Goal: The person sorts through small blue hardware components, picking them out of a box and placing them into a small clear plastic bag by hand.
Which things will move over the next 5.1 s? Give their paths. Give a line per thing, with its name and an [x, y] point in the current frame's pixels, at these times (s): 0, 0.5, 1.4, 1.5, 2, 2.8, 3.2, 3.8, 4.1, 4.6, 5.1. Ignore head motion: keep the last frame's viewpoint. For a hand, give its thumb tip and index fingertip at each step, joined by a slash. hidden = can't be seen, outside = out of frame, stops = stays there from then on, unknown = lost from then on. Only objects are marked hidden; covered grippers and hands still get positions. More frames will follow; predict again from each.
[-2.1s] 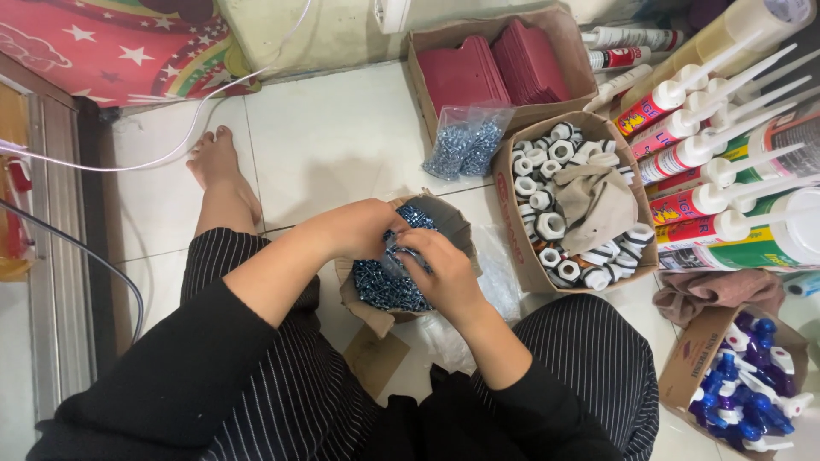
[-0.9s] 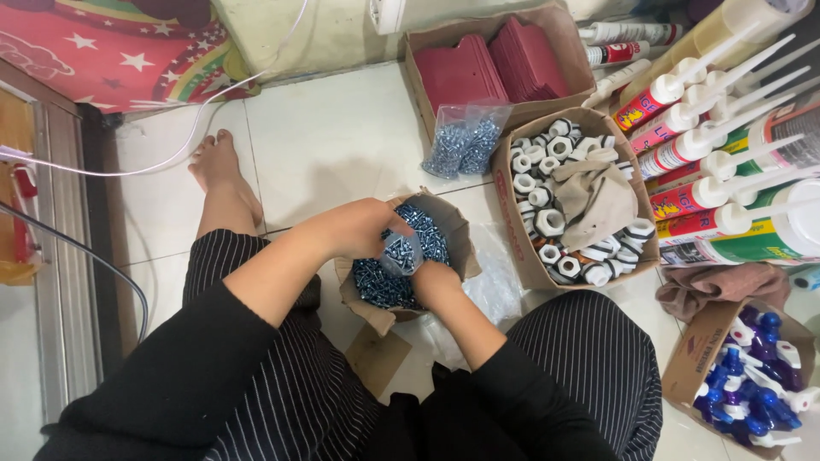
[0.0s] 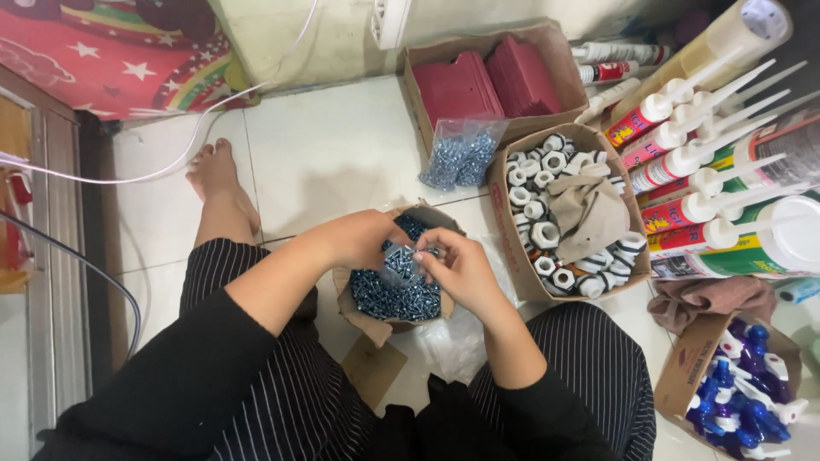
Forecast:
handful of small blue screws: hidden hidden hidden hidden hidden [423, 245] [415, 247] [418, 262] [407, 265] hidden hidden
right hand: [418, 256]/[419, 247] [410, 268]/[405, 254] [432, 243]/[430, 232] [428, 286]/[430, 274] [416, 290]/[424, 289] [422, 247]/[417, 238] [419, 253]/[412, 243] [432, 271]/[405, 258] [408, 267]/[396, 260] [402, 271]/[391, 254] [414, 311]/[423, 273]

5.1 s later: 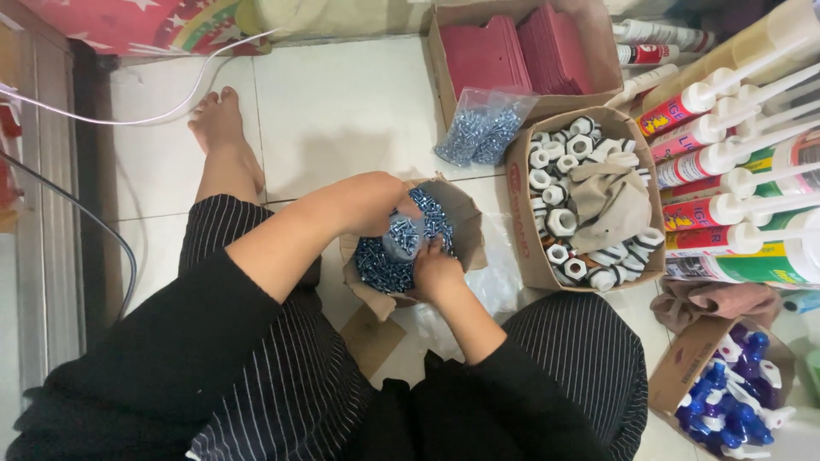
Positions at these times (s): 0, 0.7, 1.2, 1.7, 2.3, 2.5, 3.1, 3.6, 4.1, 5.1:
left hand: [382, 220]/[414, 218] [376, 220]/[401, 215] [389, 234]/[417, 222] stops
right hand: [419, 280]/[430, 242] [430, 257]/[426, 255] [433, 231]/[426, 218] [418, 238]/[411, 232] [410, 291]/[431, 253] [421, 265]/[428, 259] [435, 246]/[431, 244] [430, 242]/[419, 231] [425, 246]/[411, 223] [412, 234]/[415, 224]

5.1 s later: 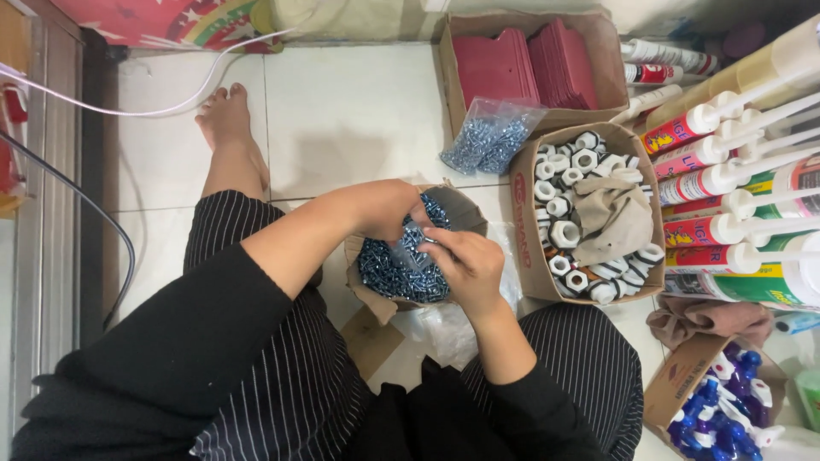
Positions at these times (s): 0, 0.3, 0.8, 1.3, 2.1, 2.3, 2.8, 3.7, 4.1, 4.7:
right hand: [422, 240]/[426, 230] [421, 239]/[422, 234] [421, 278]/[431, 267] [430, 274]/[430, 262] [447, 239]/[430, 224] [449, 241]/[427, 226] [424, 247]/[415, 239] [422, 255]/[419, 234] [460, 276]/[416, 246] [427, 278]/[431, 273]

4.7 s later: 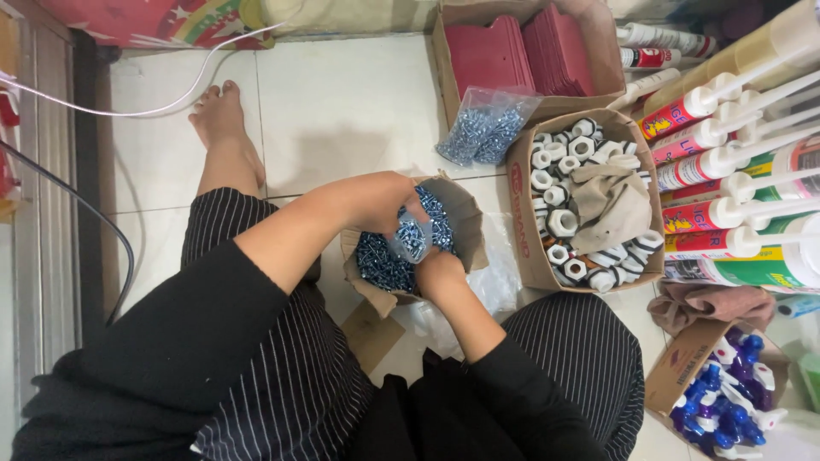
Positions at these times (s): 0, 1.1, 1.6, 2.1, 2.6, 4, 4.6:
small clear plastic bag of blue screws: [410, 238] [416, 240] [415, 237] [414, 239] [412, 237] [410, 242] [426, 242]
right hand: [427, 266]/[431, 262] [448, 231]/[421, 224] [442, 235]/[445, 190] [431, 264]/[435, 259] [424, 281]/[428, 275] [423, 231]/[417, 219] [432, 284]/[431, 281]

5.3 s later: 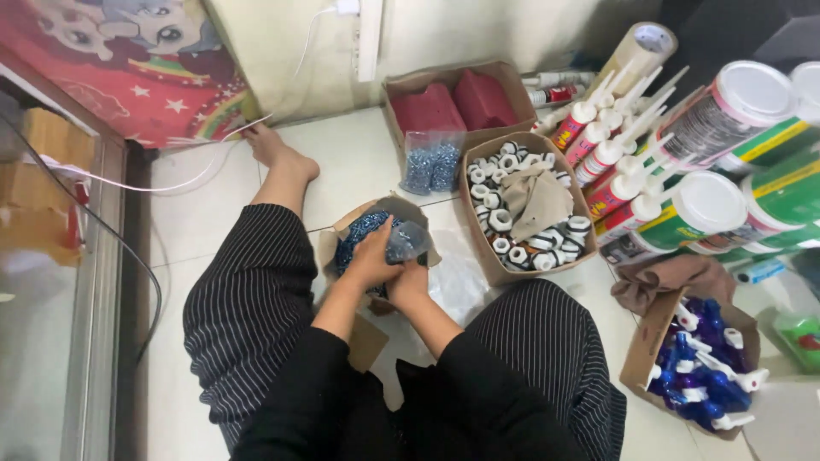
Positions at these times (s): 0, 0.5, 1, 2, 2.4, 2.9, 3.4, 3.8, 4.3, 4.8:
small clear plastic bag of blue screws: [405, 242] [383, 241] [383, 267] [398, 268] [395, 268] [396, 269] [398, 266] [391, 264] [384, 262] [401, 265]
left hand: [402, 270]/[390, 218] [393, 266]/[384, 221] [399, 283]/[384, 245] [401, 290]/[393, 249] [404, 290]/[392, 249] [402, 291]/[390, 247] [403, 288]/[392, 246] [401, 274]/[384, 240] [403, 270]/[376, 235] [403, 277]/[392, 241]
right hand: [390, 272]/[399, 265] [401, 290]/[399, 256] [414, 282]/[414, 287] [410, 263]/[402, 254] [402, 262]/[396, 254] [409, 255]/[393, 248] [403, 256]/[384, 254] [412, 247]/[403, 229] [406, 277]/[413, 268] [429, 259]/[436, 256]

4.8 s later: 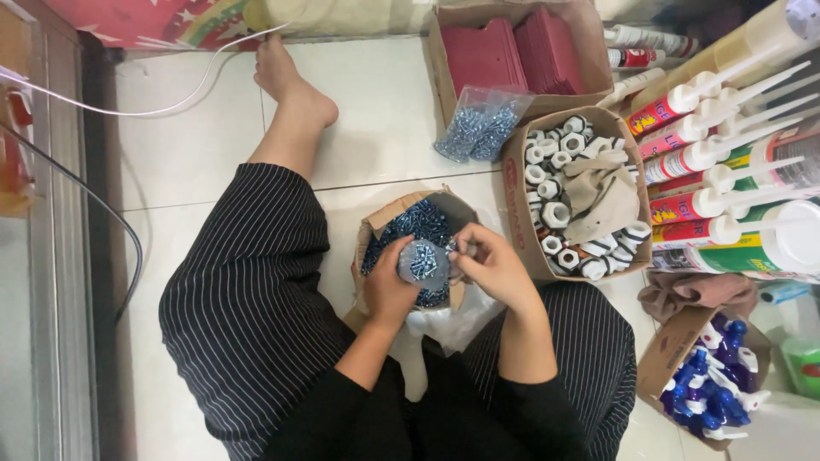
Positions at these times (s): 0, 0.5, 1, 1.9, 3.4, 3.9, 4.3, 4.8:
small clear plastic bag of blue screws: [423, 264] [421, 265] [418, 263] [401, 262] [410, 272] [413, 267] [403, 259] [405, 260]
left hand: [424, 276]/[414, 239] [425, 281]/[415, 240] [430, 282]/[415, 243] [424, 266]/[396, 235] [432, 282]/[410, 241] [429, 280]/[409, 239] [431, 270]/[400, 233] [432, 271]/[401, 234]
right hand: [455, 259]/[464, 257] [449, 268]/[457, 267] [423, 269]/[434, 237] [424, 274]/[424, 265] [447, 261]/[417, 250] [458, 244]/[441, 223] [421, 277]/[426, 265] [431, 278]/[425, 269]

